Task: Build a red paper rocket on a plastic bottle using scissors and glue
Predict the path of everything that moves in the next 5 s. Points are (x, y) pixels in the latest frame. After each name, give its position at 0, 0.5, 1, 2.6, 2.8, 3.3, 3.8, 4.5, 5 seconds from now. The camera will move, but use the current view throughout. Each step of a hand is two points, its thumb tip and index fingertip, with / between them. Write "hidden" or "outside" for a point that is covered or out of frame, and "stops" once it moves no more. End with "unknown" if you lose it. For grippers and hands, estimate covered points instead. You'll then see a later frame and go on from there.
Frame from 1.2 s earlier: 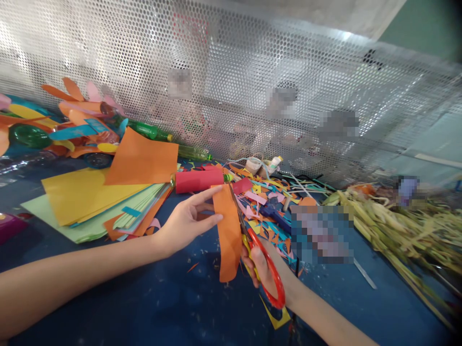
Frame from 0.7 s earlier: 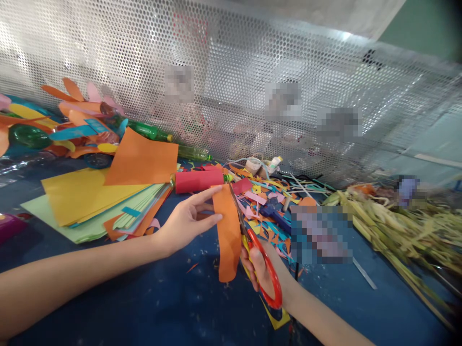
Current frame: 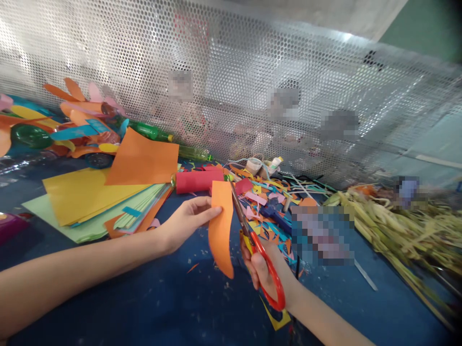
orange paper strip: (220, 229) (205, 240) (211, 242) (200, 211) (200, 208) (197, 196) (184, 200) (178, 204) (185, 201)
scissors with red and yellow handles: (250, 240) (250, 240) (250, 239) (250, 236) (249, 236) (248, 244) (244, 249) (245, 247) (245, 245)
left hand: (223, 209)/(225, 210) (220, 206)/(224, 211) (224, 214)/(227, 219) (208, 197)/(210, 193) (223, 225)/(215, 236) (213, 203)/(210, 220) (213, 207)/(210, 223) (216, 211)/(216, 223) (216, 209)/(220, 219)
right hand: (249, 256)/(248, 260) (253, 247)/(241, 263) (250, 247)/(244, 261) (244, 241)/(251, 257) (247, 242)/(250, 258) (256, 257)/(246, 270) (251, 267)/(235, 269) (251, 265)/(235, 267) (248, 257)/(240, 266)

